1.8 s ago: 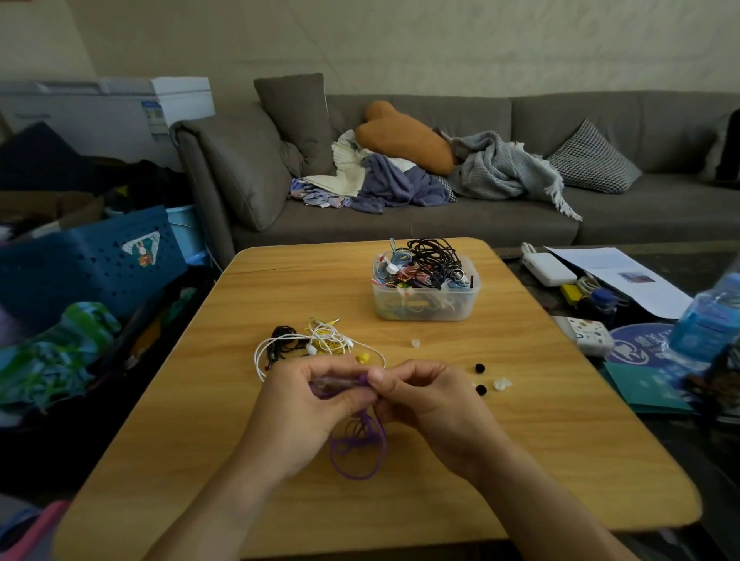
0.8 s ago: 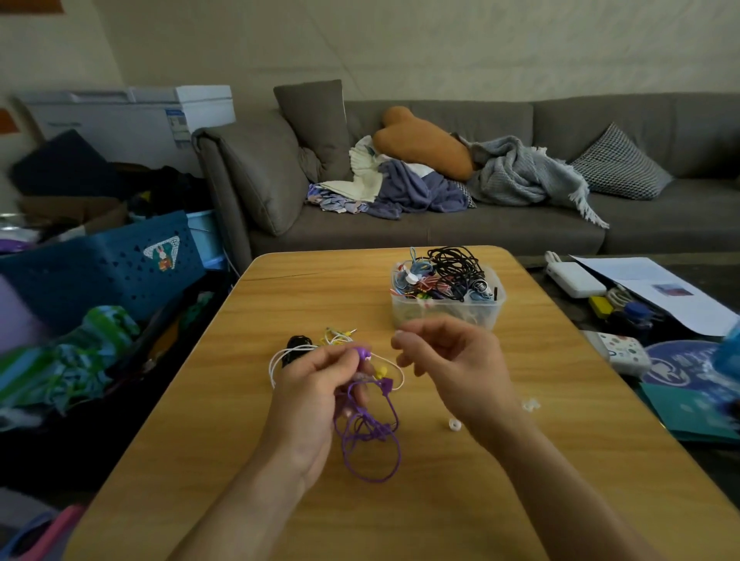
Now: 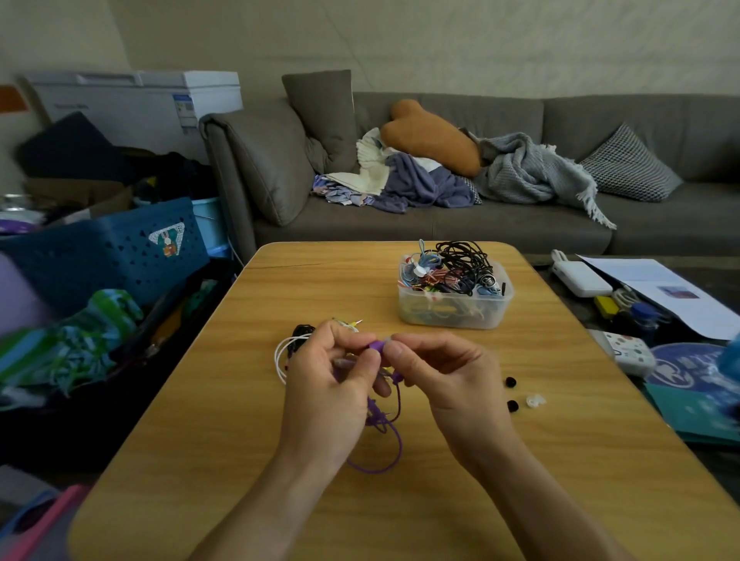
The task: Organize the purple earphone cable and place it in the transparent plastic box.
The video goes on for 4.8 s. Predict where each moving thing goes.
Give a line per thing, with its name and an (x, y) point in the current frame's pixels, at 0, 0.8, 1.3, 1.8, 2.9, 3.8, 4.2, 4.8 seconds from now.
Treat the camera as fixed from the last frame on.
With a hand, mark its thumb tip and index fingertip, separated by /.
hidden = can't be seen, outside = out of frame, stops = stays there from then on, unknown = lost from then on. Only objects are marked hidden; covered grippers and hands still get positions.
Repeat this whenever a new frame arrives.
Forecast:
purple earphones: (378, 416) (387, 419) (378, 424) (379, 435) (377, 427) (379, 444) (379, 452) (389, 469)
translucent white ear tip: (384, 346) (378, 344) (366, 342) (382, 354) (392, 360) (388, 367) hidden hidden
translucent white ear tip: (539, 399) (539, 399) (539, 399) (539, 399) (539, 399) (541, 397) (542, 396) (494, 353)
left hand: (374, 352)/(372, 344) (363, 350)/(369, 347) (349, 349)/(356, 346) (367, 354)/(368, 354) (382, 359)/(385, 356) (382, 368)/(392, 364) (393, 371)/(405, 371) (409, 415)/(412, 402)
right hand: (393, 354)/(391, 345) (383, 358)/(382, 352) (367, 365)/(368, 347) (390, 360)/(384, 344) (398, 368)/(393, 353) (424, 353)/(417, 325) (534, 395)/(535, 388) (495, 348)/(490, 360)

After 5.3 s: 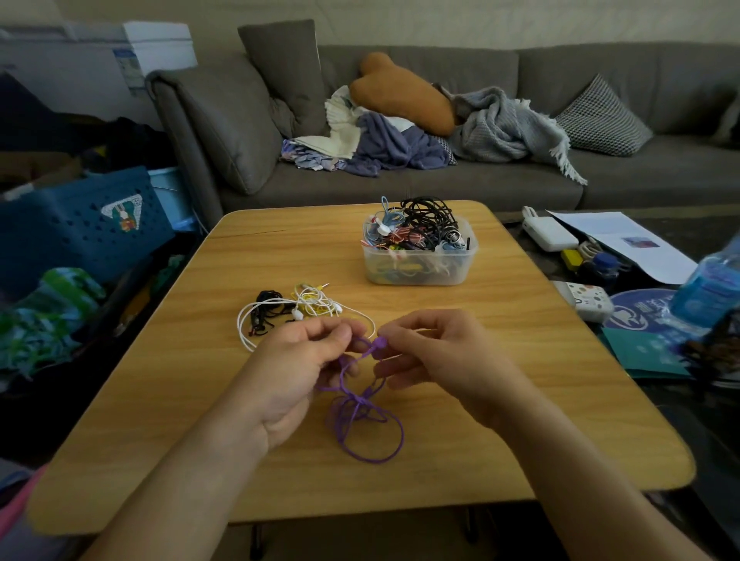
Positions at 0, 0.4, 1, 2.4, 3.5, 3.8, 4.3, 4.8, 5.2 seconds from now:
purple earphones: (362, 405) (369, 396) (362, 393) (355, 391) (353, 400) (357, 418) (353, 362) (342, 403) (349, 396)
translucent white ear tip: hidden hidden hidden (367, 321) (368, 341) (365, 343) (373, 334) (365, 326) (359, 319)
left hand: (350, 334)/(367, 331) (353, 328)/(368, 327) (360, 314)/(362, 327) (363, 320)/(362, 307) (366, 342)/(358, 336) (381, 351)/(359, 339) (372, 331)/(362, 329) (351, 325)/(346, 330) (353, 320)/(361, 326)
right hand: (383, 333)/(378, 341) (376, 316)/(374, 322) (376, 314)/(367, 323) (379, 334)/(363, 317) (377, 357)/(362, 342) (371, 358)/(355, 343) (376, 348)/(350, 331) (356, 332)/(355, 314) (369, 325)/(358, 300)

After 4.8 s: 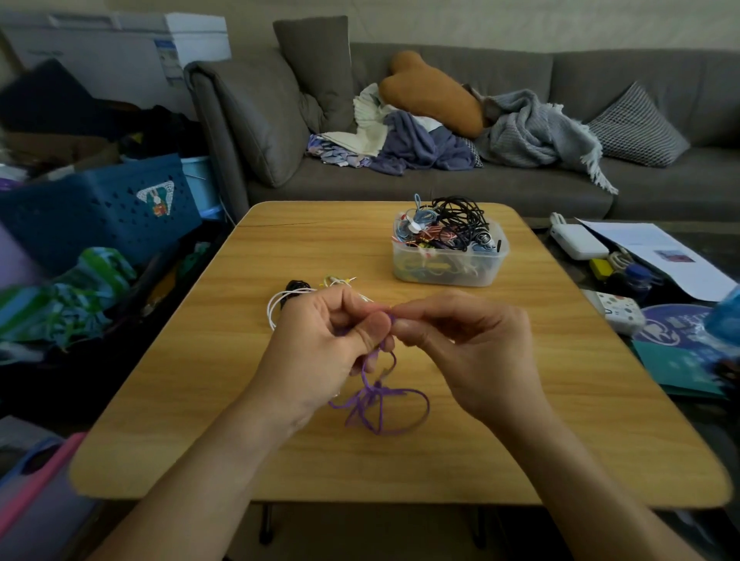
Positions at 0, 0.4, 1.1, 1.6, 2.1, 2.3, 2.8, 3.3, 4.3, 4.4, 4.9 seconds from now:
purple earphones: (376, 393) (383, 388) (389, 392) (388, 390) (385, 389) (385, 389) (384, 389) (399, 382) (404, 388) (402, 389) (410, 386)
translucent white ear tip: (406, 318) (401, 311) (410, 332) (401, 330) (398, 324) (400, 325) (399, 332) (396, 317) hidden hidden hidden
left hand: (387, 318)/(383, 322) (391, 313)/(397, 320) (399, 328)/(394, 325) (393, 328)/(390, 326) (385, 320)/(389, 321) (390, 322)/(390, 321) (389, 331)/(393, 329) (386, 318)/(400, 296) (386, 331)/(413, 320) (386, 330)/(412, 318) (396, 330)/(402, 319)
right hand: (393, 325)/(394, 307) (405, 319)/(397, 293) (420, 338)/(405, 324) (405, 329)/(398, 326) (406, 331)/(391, 316) (404, 332)/(394, 320) (403, 339)/(395, 330) (402, 328)/(397, 315) (405, 340)/(396, 329) (405, 337)/(397, 325) (403, 335)/(396, 320)

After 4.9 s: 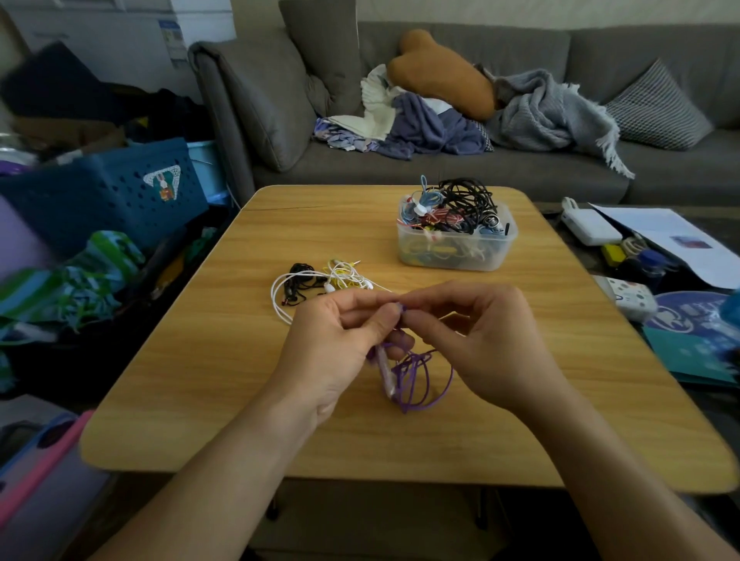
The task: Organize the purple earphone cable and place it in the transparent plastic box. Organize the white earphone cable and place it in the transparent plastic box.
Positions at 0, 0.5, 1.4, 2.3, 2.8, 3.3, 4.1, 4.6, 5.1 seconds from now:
purple earphones: (412, 368) (411, 377) (430, 319) (451, 235) (457, 208) (454, 189) stops
white earphones: (325, 281) (325, 281) (325, 281) (325, 281) (342, 253) (343, 273) (327, 245) (386, 192) (484, 150)
yellow earphones: (343, 279) (343, 279) (343, 279) (343, 279) (343, 279) (343, 279) (368, 294) (390, 323) (370, 295)
left hand: (398, 312)/(405, 301) (397, 308)/(407, 314) (372, 285)/(381, 296) (343, 257)/(346, 263) (334, 267)/(328, 247) (339, 286)/(332, 268) (319, 232)/(313, 218) (340, 295)/(328, 237) (377, 303)/(380, 285)
right hand: (405, 317)/(398, 301) (406, 320)/(410, 277) (423, 286)/(415, 278) (423, 192)/(417, 194) (453, 199)/(440, 199) (459, 172)/(438, 164) (362, 240)/(358, 237) (422, 206)/(405, 208) (480, 186)/(472, 182)

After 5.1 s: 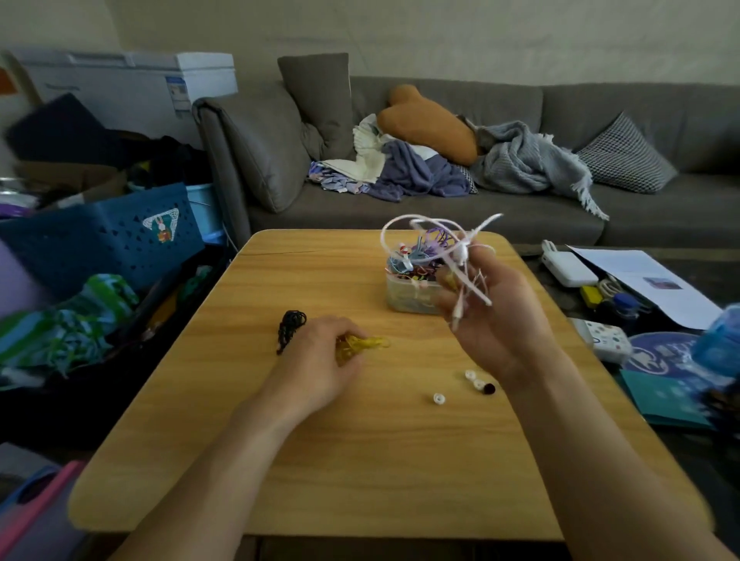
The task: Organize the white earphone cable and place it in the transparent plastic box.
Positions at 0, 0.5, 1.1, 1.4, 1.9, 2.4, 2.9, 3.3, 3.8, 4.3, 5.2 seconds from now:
white earphones: (449, 249) (410, 286) (381, 407) (385, 397) (364, 390) (347, 383) (342, 388) (335, 385) (384, 434) (391, 443) (377, 441)
yellow earphones: (360, 345) (337, 334) (321, 330) (301, 322) (342, 369) stops
white ear tip: (438, 398) (438, 398) (438, 398) (438, 398) (438, 398) (438, 398) (438, 398) (438, 398) (438, 398) (428, 379) (403, 334)
left hand: (366, 352)/(369, 334) (347, 329)/(348, 337) (323, 307)/(332, 319) (311, 312)/(304, 315) (332, 317)/(364, 383) (329, 327)/(351, 338) (312, 313)/(329, 324) (284, 319)/(301, 324) (383, 341)/(385, 346) (401, 365)/(402, 361) (391, 343)/(391, 343)
right hand: (458, 247)/(451, 245) (427, 277)/(421, 277) (359, 360)/(357, 376) (361, 343)/(362, 361) (353, 317)/(348, 349) (329, 339)/(326, 357) (328, 390)/(323, 359) (370, 362)/(382, 338) (442, 383)/(439, 371) (428, 363)/(427, 366) (414, 347)/(402, 328)

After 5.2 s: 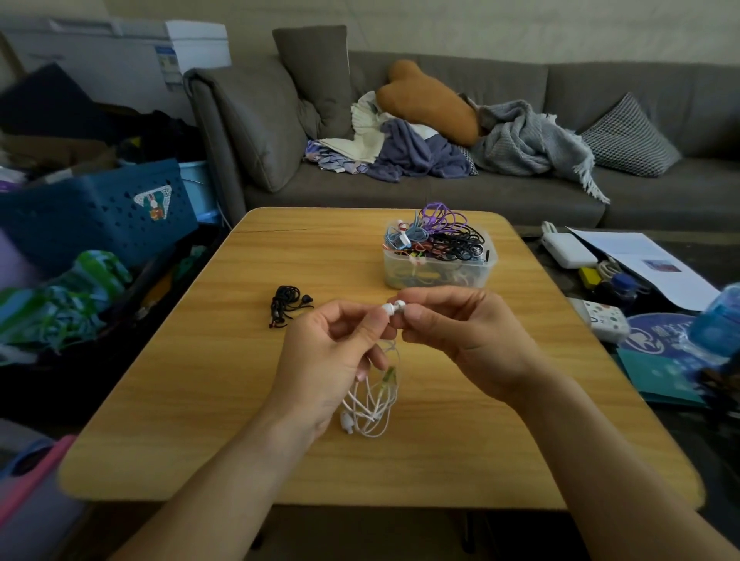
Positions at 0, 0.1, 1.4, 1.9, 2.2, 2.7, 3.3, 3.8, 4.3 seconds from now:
white earphones: (370, 397) (370, 397) (369, 404) (368, 405) (372, 404) (373, 404) (366, 385) (366, 393) (371, 347)
white ear tip: (400, 305) (402, 306) (400, 336) (381, 328) (386, 325) (387, 329) hidden hidden hidden
left hand: (387, 314)/(387, 316) (389, 313)/(389, 313) (396, 334)/(397, 331) (377, 325)/(381, 331) (376, 325)/(384, 329) (374, 328)/(389, 320) (363, 341)/(357, 333) (376, 432)/(381, 388) (367, 341)/(366, 365)
right hand: (411, 318)/(399, 299) (417, 315)/(401, 301) (411, 351)/(398, 339) (387, 338)/(390, 328) (385, 337)/(388, 320) (421, 313)/(417, 300) (465, 341)/(465, 345) (436, 315)/(438, 313) (412, 353)/(415, 339)

